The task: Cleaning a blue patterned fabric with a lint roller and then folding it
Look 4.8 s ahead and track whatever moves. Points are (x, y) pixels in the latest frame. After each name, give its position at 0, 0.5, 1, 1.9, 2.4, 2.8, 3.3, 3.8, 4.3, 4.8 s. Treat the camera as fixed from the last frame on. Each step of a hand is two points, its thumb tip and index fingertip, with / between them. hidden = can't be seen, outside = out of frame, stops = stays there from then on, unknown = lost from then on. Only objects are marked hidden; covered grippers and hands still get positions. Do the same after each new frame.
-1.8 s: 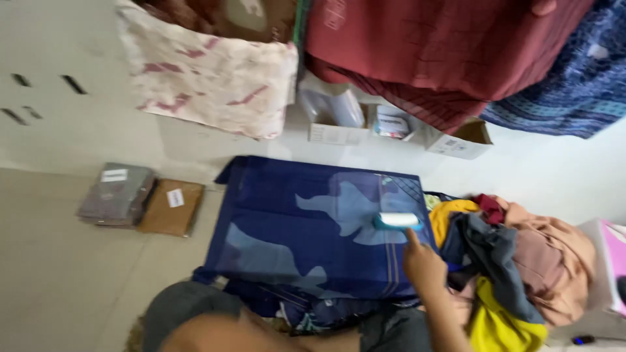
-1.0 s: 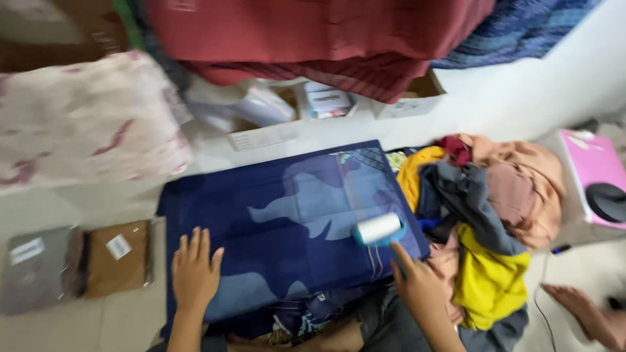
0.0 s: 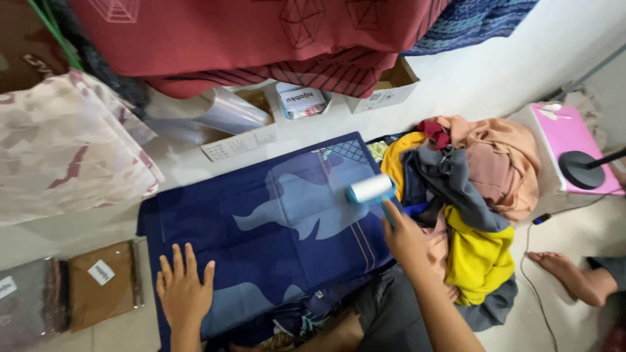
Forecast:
blue and white lint roller: (375, 194) (364, 242) (301, 156) (293, 211) (284, 203) (346, 270) (235, 185) (314, 228) (193, 233) (295, 179)
left hand: (211, 265)/(186, 245) (210, 268)/(196, 250) (211, 267)/(199, 248) (212, 266)/(200, 247) (210, 265)/(199, 248) (211, 264)/(200, 247) (211, 267)/(193, 250) (208, 269)/(189, 250) (207, 268)/(166, 255) (208, 267)/(183, 251)
right hand: (384, 219)/(385, 201) (380, 270)/(379, 248) (305, 177)/(306, 160) (300, 238)/(299, 216) (291, 229)/(289, 213) (360, 298)/(352, 278) (244, 207)/(238, 190) (337, 243)/(322, 227) (220, 226)/(196, 224) (318, 176)/(298, 172)

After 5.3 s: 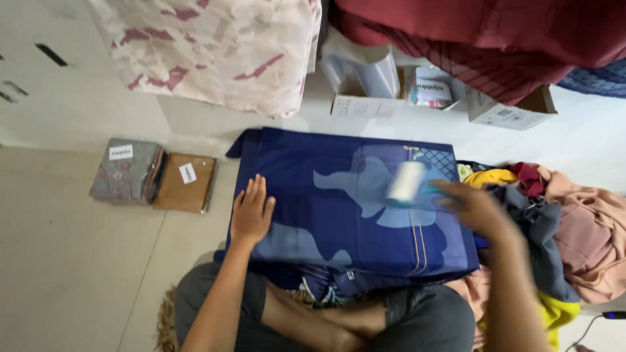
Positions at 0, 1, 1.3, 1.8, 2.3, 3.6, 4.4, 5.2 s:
blue and white lint roller: (414, 187) (469, 236) (527, 175) (535, 102) (545, 108) stops
blue patterned fabric: (350, 209) (350, 209) (350, 209) (350, 209) (347, 214) (352, 216) (367, 236) (349, 199)
left hand: (271, 198)/(263, 178) (270, 201)/(269, 183) (268, 201)/(267, 181) (269, 201)/(268, 183) (232, 241)/(230, 254) (252, 271)/(240, 269) (224, 175)/(229, 178) (256, 130)/(253, 132)
right hand: (440, 204)/(431, 187) (499, 247)/(482, 231) (552, 203)/(552, 181) (551, 114)/(561, 99) (468, 270)/(468, 267) (448, 276)/(458, 286) (532, 212)/(541, 207) (458, 139)/(459, 135)

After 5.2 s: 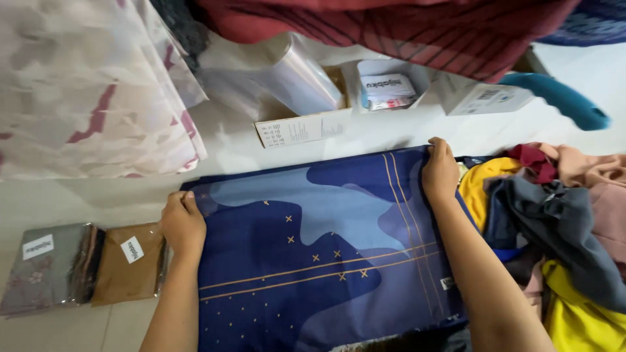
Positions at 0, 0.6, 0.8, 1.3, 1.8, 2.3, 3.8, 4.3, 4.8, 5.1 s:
blue and white lint roller: (543, 88) (543, 88) (543, 88) (543, 88) (543, 88) (543, 88) (543, 88) (543, 88) (509, 197) (296, 321)
blue patterned fabric: (321, 249) (326, 253) (326, 253) (326, 253) (297, 249) (299, 264) (319, 259) stops
left hand: (188, 193)/(185, 196) (224, 198)/(217, 190) (291, 222)/(286, 201) (191, 278)/(185, 266) (186, 327)/outside (179, 341)/outside (177, 318)/(168, 315) (204, 300)/(187, 282) (200, 303)/(186, 284) (173, 315)/(176, 301)
right hand: (433, 147)/(432, 142) (374, 176)/(368, 170) (306, 230)/(300, 207) (470, 243)/(476, 225) (470, 293)/(473, 279) (466, 300)/(472, 285) (515, 215)/(522, 216) unknown

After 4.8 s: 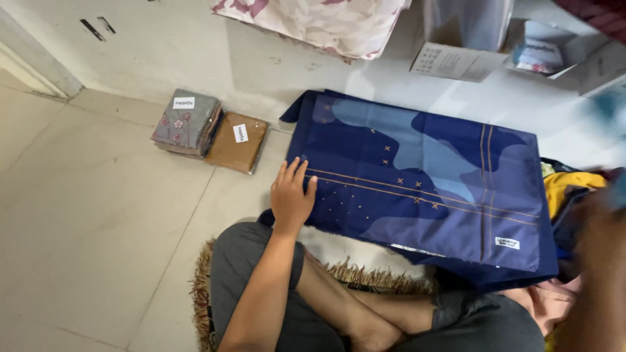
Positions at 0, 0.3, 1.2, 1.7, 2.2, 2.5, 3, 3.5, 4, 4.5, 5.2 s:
blue and white lint roller: (614, 186) (393, 209) (384, 223) (386, 165) (387, 163) (420, 249) (411, 128) (434, 248) (453, 150) (470, 212) (487, 148)
left hand: (313, 178)/(306, 162) (299, 175)/(302, 167) (298, 182)/(298, 170) (338, 173)/(333, 152) (335, 176)/(330, 151) (335, 176)/(329, 152) (332, 178)/(326, 154) (332, 179)/(326, 154) (329, 179)/(323, 155) stops
right hand: (568, 207)/(579, 190) (417, 245)/(422, 217) (401, 257)/(402, 231) (394, 190)/(401, 170) (392, 194)/(401, 173) (436, 285)/(446, 262) (412, 153)/(425, 137) (439, 284)/(455, 263) (457, 175)/(470, 160) (477, 247)/(492, 228) (500, 169)/(509, 158)

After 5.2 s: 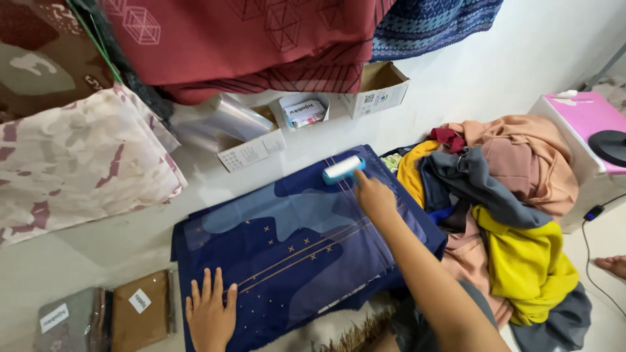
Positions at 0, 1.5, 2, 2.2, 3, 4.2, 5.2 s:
blue and white lint roller: (346, 172) (358, 153) (433, 228) (410, 231) (359, 252) (393, 88) (402, 85)
left hand: (234, 289)/(218, 269) (235, 288)/(219, 269) (236, 289)/(220, 270) (226, 290)/(213, 273) (235, 307)/(226, 289) (237, 290)/(229, 277) outside/(225, 346)
right hand: (357, 187)/(357, 175) (368, 170)/(370, 154) (458, 256)/(455, 232) (439, 257)/(431, 233) (389, 245)/(374, 237) (405, 89)/(409, 76) (428, 251)/(413, 242)

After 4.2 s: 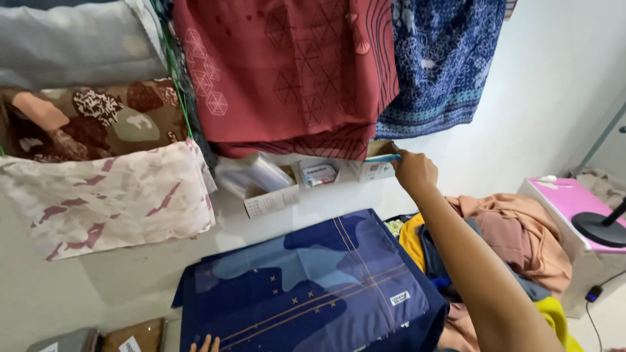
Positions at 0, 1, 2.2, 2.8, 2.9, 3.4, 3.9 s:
blue patterned fabric: (305, 288) (305, 288) (292, 262) (292, 266) (292, 278) outside outside
left hand: (226, 338)/(219, 323) outside (197, 280)/(189, 283) (203, 282)/(199, 279) (201, 288)/(196, 287) outside outside
right hand: (393, 159)/(397, 150) (416, 309)/(402, 299) (369, 221)/(371, 219) (370, 228)/(371, 228) (376, 231)/(379, 232) outside (476, 350)/(475, 346)

